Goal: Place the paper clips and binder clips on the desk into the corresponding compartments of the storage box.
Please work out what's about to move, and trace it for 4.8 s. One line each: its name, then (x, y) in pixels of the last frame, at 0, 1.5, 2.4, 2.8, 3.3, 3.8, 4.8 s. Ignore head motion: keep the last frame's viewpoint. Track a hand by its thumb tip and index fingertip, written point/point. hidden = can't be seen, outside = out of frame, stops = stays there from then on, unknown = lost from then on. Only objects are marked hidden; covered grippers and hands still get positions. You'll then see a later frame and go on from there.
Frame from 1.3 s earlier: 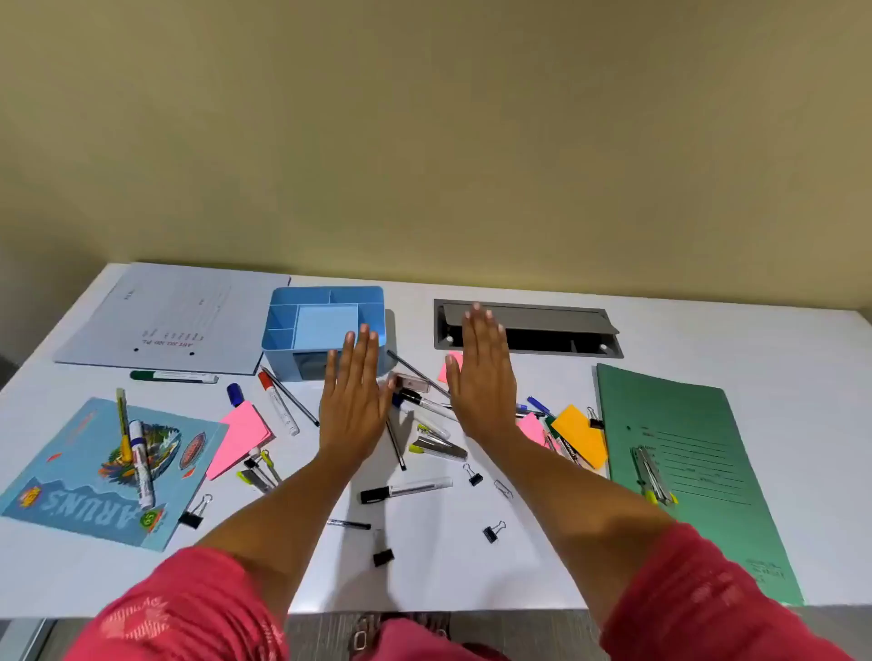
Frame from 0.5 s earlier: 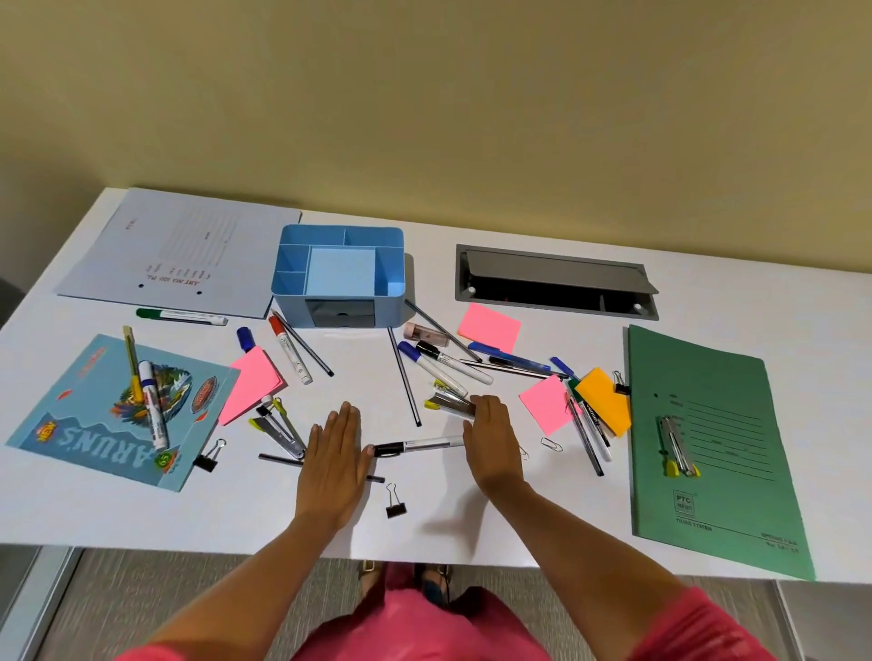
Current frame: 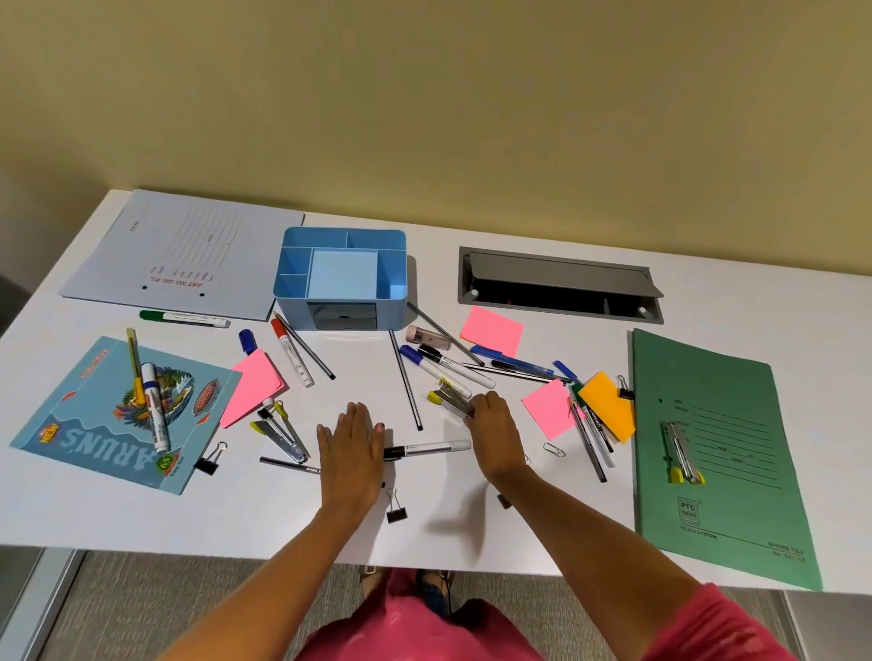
yellow and silver stapler: (451, 401) (405, 234) (383, 258) (379, 262) (381, 265) (385, 266) (387, 268)
left hand: (375, 424)/(358, 403) (371, 277)/(361, 253) (368, 318)/(351, 275) (368, 319)/(352, 275) (370, 321)/(353, 276) (367, 321)/(353, 276) (365, 335)/(356, 283)
right hand: (470, 421)/(473, 411) (387, 238)/(400, 217) (387, 258)/(390, 248) (378, 268)/(381, 250) (387, 270)/(391, 255) (392, 266)/(394, 247) (548, 394)/(557, 381)

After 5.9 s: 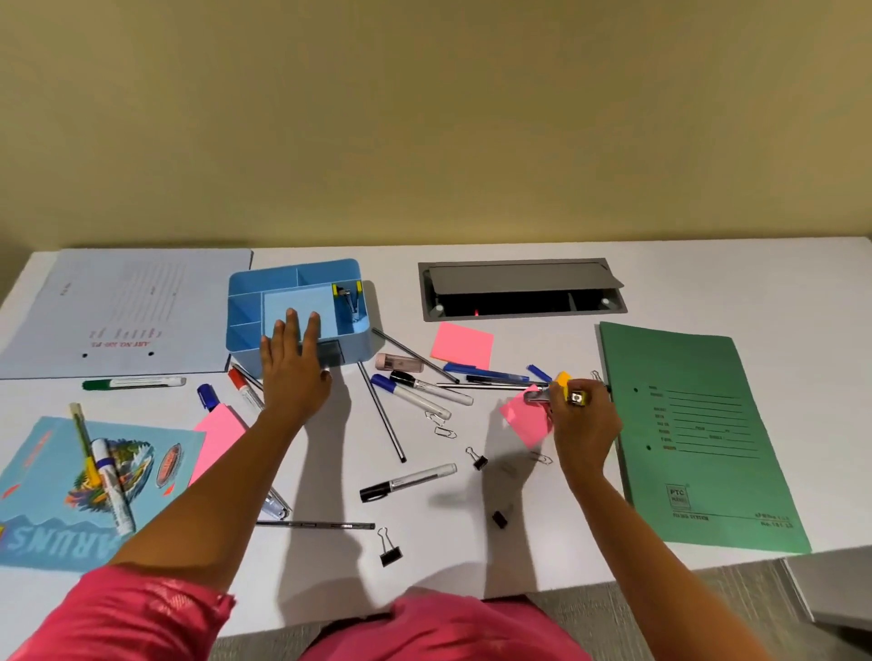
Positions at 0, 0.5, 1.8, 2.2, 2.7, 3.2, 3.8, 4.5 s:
yellow and silver stapler: (559, 395) (379, 293) (345, 309) (349, 311) (340, 304) (339, 304) (344, 304) (347, 304)
yellow and silver stapler: (275, 507) (275, 507) (275, 507) (275, 507) (275, 507) (275, 507) (275, 507) (262, 482)
left hand: (329, 372)/(312, 318) (338, 375)/(311, 315) (330, 378)/(311, 320) (331, 380)/(310, 319) (332, 377)/(311, 320) (333, 376)/(311, 318) (322, 382)/(311, 321) (249, 471)/(236, 468)
right hand: (556, 385)/(570, 386) (376, 286)/(382, 283) (346, 310)/(347, 304) (345, 318)/(344, 300) (336, 307)/(342, 295) (342, 313)/(344, 291) (354, 308)/(348, 284) (337, 352)/(325, 350)

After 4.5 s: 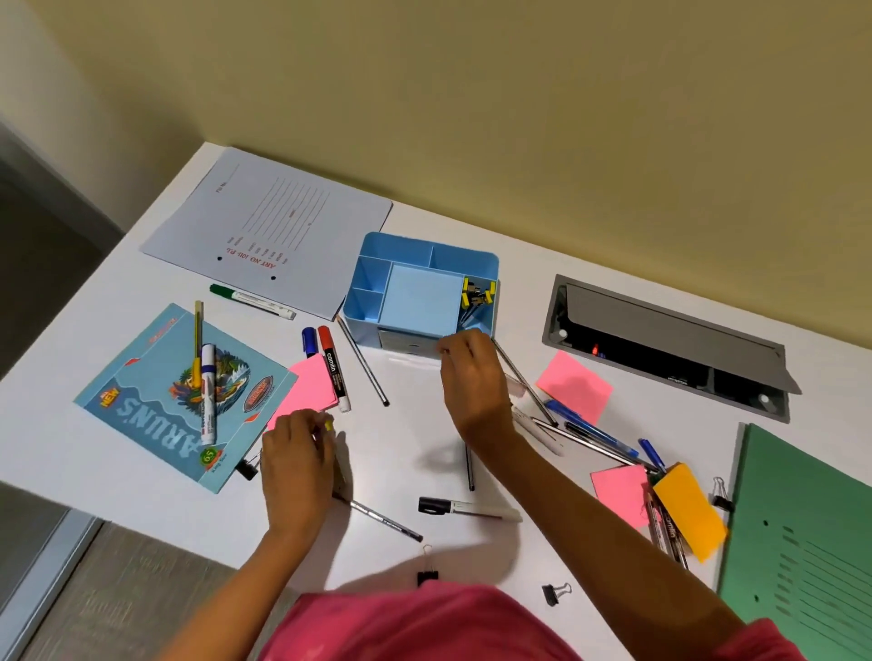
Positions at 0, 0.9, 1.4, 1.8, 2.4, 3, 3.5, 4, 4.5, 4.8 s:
yellow and silver stapler: (327, 431) (391, 399) (484, 303) (467, 308) (469, 317) (472, 307) stops
left hand: (326, 434)/(316, 427) (392, 411)/(372, 404) (446, 315)/(444, 299) (447, 300)/(458, 281) (463, 334)/(461, 301) (471, 291)/(455, 277) (466, 315)/(463, 286) (465, 307)/(460, 287) (461, 310)/(461, 296) (465, 308)/(463, 281)
right hand: (450, 354)/(438, 346) (373, 406)/(387, 384) (492, 303)/(492, 289) (480, 310)/(473, 301) (477, 318)/(475, 316) (495, 300)/(492, 290) (482, 312)/(481, 290) (486, 308)/(483, 278) (480, 296)/(480, 273) (478, 301)/(480, 276)

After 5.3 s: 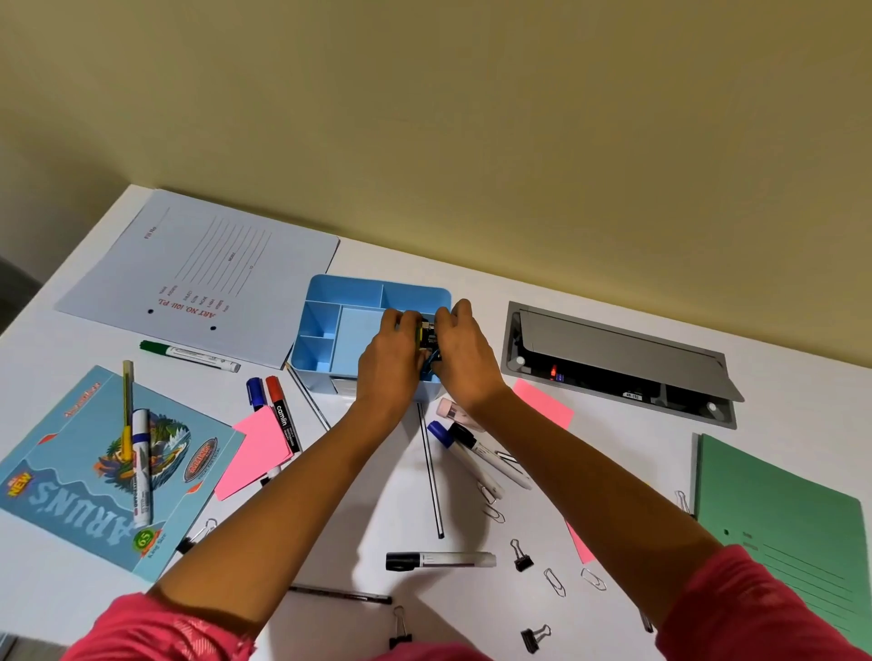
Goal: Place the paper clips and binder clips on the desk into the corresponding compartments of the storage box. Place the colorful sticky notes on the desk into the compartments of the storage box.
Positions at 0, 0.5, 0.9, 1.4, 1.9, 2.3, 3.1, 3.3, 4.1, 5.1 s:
pink sticky note pad: (545, 405) (545, 405) (545, 405) (545, 405) (547, 431) (545, 453) (413, 319) (411, 283) (400, 295) (394, 296)
orange sticky note pad: (659, 516) (659, 516) (659, 516) (659, 516) (659, 516) (659, 516) (659, 516) hidden hidden (671, 547)
left hand: (425, 348)/(416, 313) (410, 342)/(412, 318) (398, 384)/(405, 360) (390, 431)/(396, 378) (404, 441)/(400, 389) (434, 464)/(425, 420) (353, 365)/(342, 325) (316, 345)/(291, 312) (303, 347)/(297, 333) (294, 350)/(304, 347)
right hand: (440, 359)/(437, 322) (441, 356)/(452, 334) (476, 403)/(477, 397) (545, 429)/(562, 401) (544, 434)/(568, 416) (554, 430)/(552, 414) (471, 310)/(458, 304) (462, 275)/(450, 270) (441, 293)/(434, 284) (618, 493)/(638, 490)

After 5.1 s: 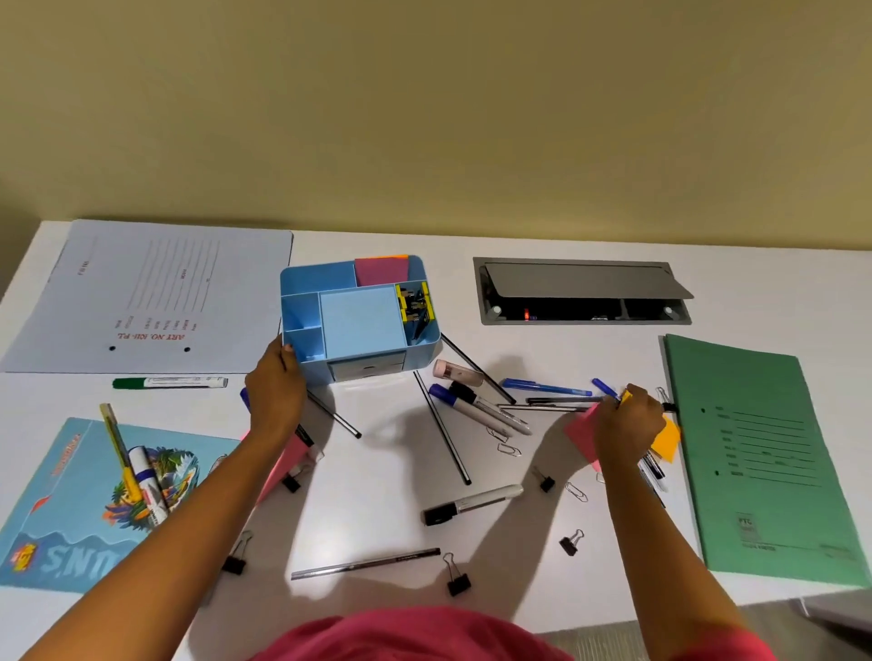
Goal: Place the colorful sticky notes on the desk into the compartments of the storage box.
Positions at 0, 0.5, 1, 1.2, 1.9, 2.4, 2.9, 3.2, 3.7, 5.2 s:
orange sticky note pad: (662, 432) (655, 433) (495, 319) (402, 271) (368, 268) (385, 267) stops
pink sticky note pad: (583, 433) (583, 433) (583, 433) (583, 433) (583, 433) (583, 433) (583, 433) (585, 425) (554, 430) (381, 280)
left hand: (283, 346)/(289, 343) (284, 345)/(287, 342) (284, 344)/(289, 345) (283, 345)/(291, 346) (281, 345)/(294, 346) (284, 345)/(295, 341) (285, 347)/(292, 345) (284, 346)/(292, 345) (285, 347)/(291, 346) (286, 346)/(292, 373)
right hand: (609, 402)/(624, 394) (609, 418)/(633, 422) (528, 308)/(518, 307) (434, 255)/(422, 252) (384, 253)/(381, 253) (427, 258)/(420, 251) (555, 420)/(570, 408) (547, 434)/(577, 424) (536, 442)/(583, 438) (400, 302)/(394, 286)

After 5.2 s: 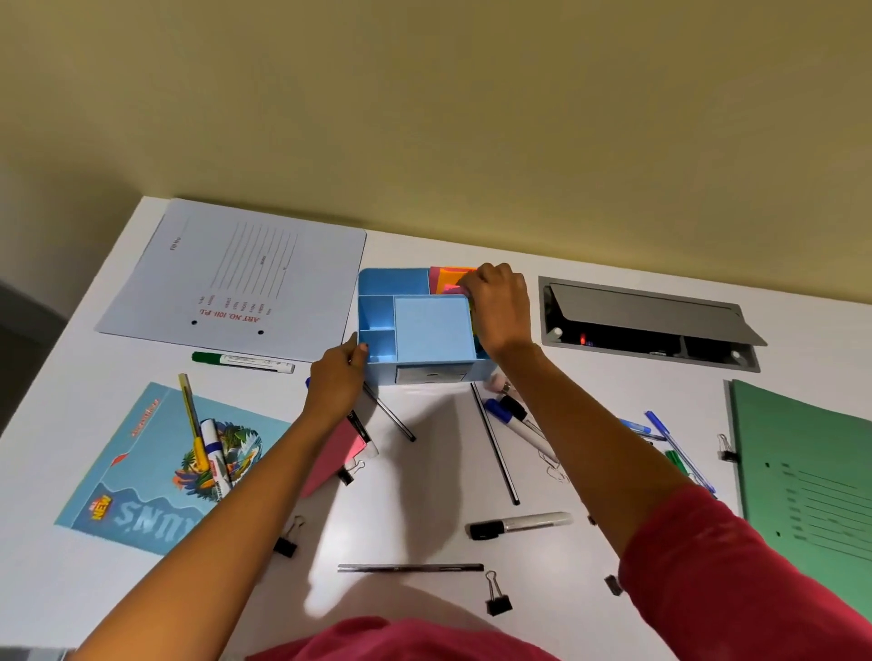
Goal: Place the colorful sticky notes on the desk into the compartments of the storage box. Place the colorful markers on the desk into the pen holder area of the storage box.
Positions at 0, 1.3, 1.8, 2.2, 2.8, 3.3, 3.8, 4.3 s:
pink sticky note pad: (335, 455) (362, 423) (469, 263) (453, 282) stops
white marker with blue cap: (519, 428) (519, 428) (519, 428) (519, 428) (519, 428) (507, 416) (524, 388) (418, 316)
left hand: (362, 343)/(363, 370) (367, 344)/(361, 334) (364, 340)/(357, 333) (364, 340)/(357, 332) (365, 342)/(357, 334) (368, 343)/(359, 334) (340, 360)/(354, 360) (355, 361)/(353, 335)
right hand: (469, 313)/(467, 297) (400, 417)/(392, 416) (515, 262)/(505, 250) (476, 284)/(474, 269) (503, 294)/(487, 276) (518, 422)/(521, 410) (518, 408)/(530, 399) (418, 320)/(430, 298)

